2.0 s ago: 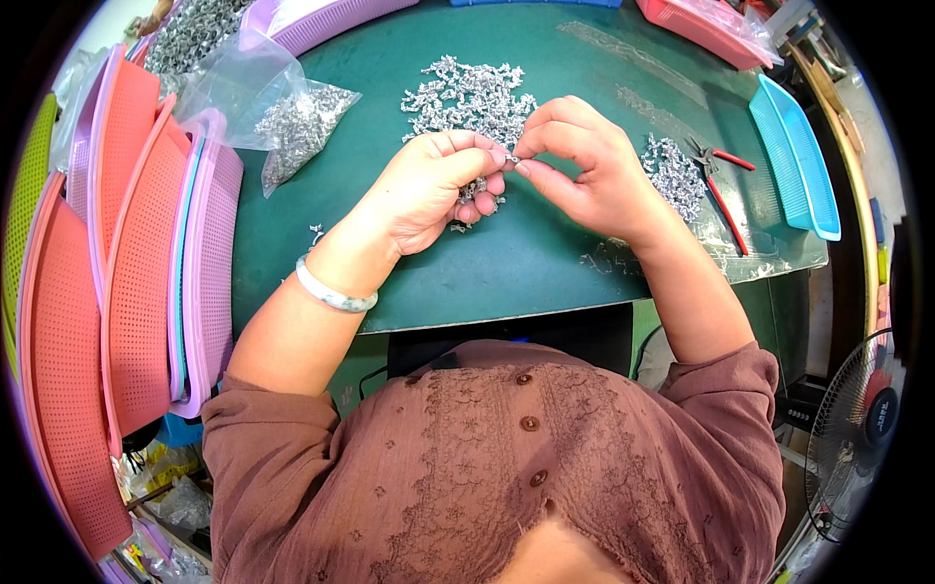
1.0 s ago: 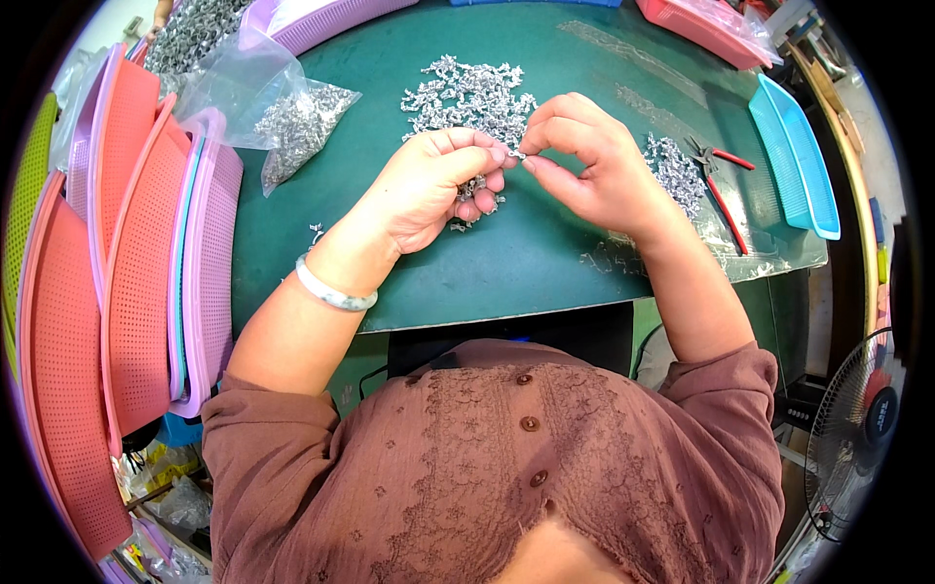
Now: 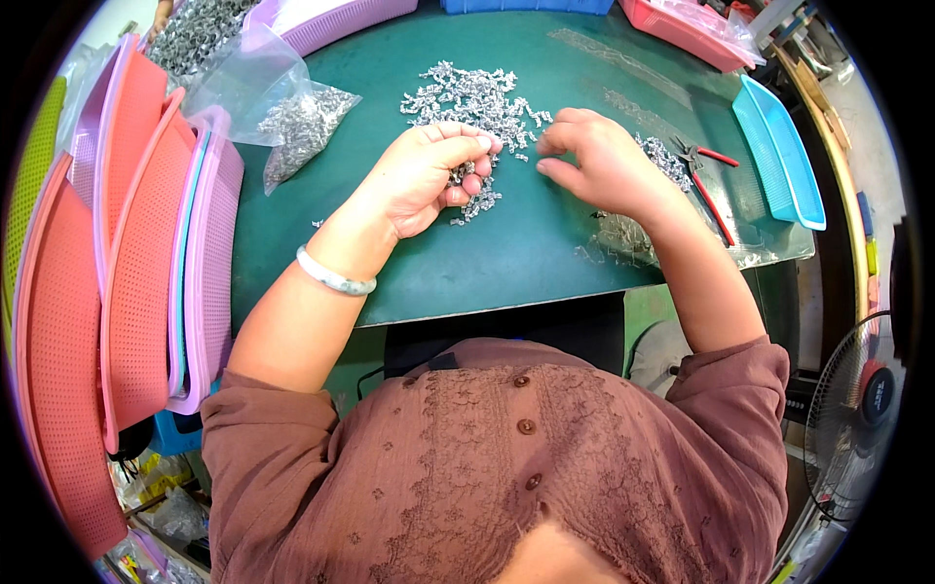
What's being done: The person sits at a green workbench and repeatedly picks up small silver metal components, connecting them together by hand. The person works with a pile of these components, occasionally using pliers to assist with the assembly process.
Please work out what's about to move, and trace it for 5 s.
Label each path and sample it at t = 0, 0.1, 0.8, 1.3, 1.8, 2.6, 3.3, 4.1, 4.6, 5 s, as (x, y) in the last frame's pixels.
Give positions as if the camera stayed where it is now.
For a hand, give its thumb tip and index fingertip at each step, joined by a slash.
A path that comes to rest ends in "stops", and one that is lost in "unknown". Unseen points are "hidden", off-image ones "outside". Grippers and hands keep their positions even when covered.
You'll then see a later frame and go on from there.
small silver metal component: (522, 158) (522, 158) (495, 135) (501, 139) (503, 143) hidden hidden hidden hidden hidden
right hand: (551, 166)/(555, 157) (538, 163)/(545, 156) (511, 141)/(515, 131) (515, 148)/(517, 135) (519, 144)/(515, 135) (527, 135)/(520, 127) (527, 151)/(523, 145) (517, 152)/(519, 141) (519, 151)/(518, 142) (546, 146)/(547, 142)

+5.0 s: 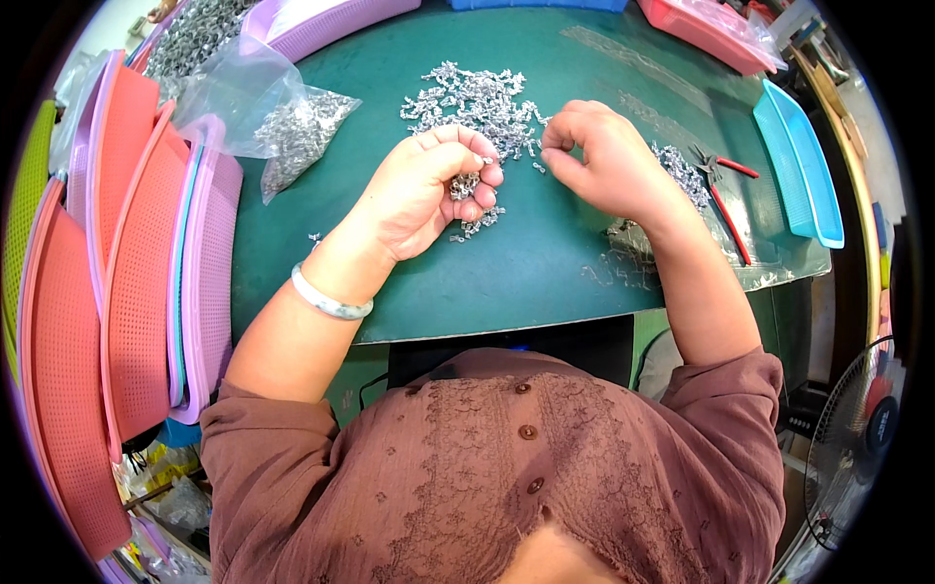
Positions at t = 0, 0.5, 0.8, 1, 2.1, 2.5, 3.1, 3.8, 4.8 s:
small silver metal component: (539, 168) (517, 164) (510, 168) (513, 164) (511, 162) hidden hidden hidden hidden
left hand: (480, 158)/(494, 155) (496, 161)/(502, 165) (500, 167)/(504, 172) (500, 166)/(505, 172) (494, 157)/(502, 170) (482, 148)/(491, 155) (491, 158)/(500, 163) (491, 164)/(505, 168) (497, 159)/(504, 171)
right hand: (555, 155)/(557, 150) (537, 168)/(541, 163) (529, 168)/(531, 161) (536, 160)/(529, 154) (536, 159)/(530, 150) (559, 157)/(537, 153) (544, 161)/(542, 155) (613, 169)/(611, 165) (527, 167)/(527, 157)

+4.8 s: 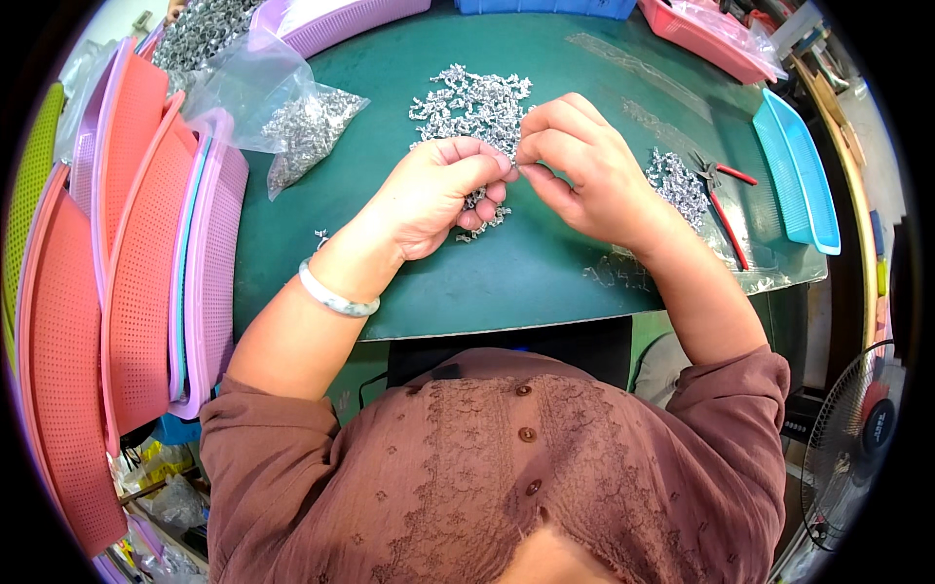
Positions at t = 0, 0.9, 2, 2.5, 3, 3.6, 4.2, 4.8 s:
left hand: (504, 161)/(510, 173) (507, 171)/(515, 173) (495, 147)/(508, 154) (515, 160)/(517, 174) (517, 169)/(518, 171) (510, 152)/(515, 167) (493, 148)/(502, 151) (504, 157)/(515, 164)
right hand: (533, 170)/(534, 159) (539, 173)/(538, 164) (556, 150)/(558, 143) (542, 170)/(546, 160) (542, 170)/(542, 158) (542, 171)/(541, 156) (559, 164)/(552, 156) (550, 166)/(553, 159)

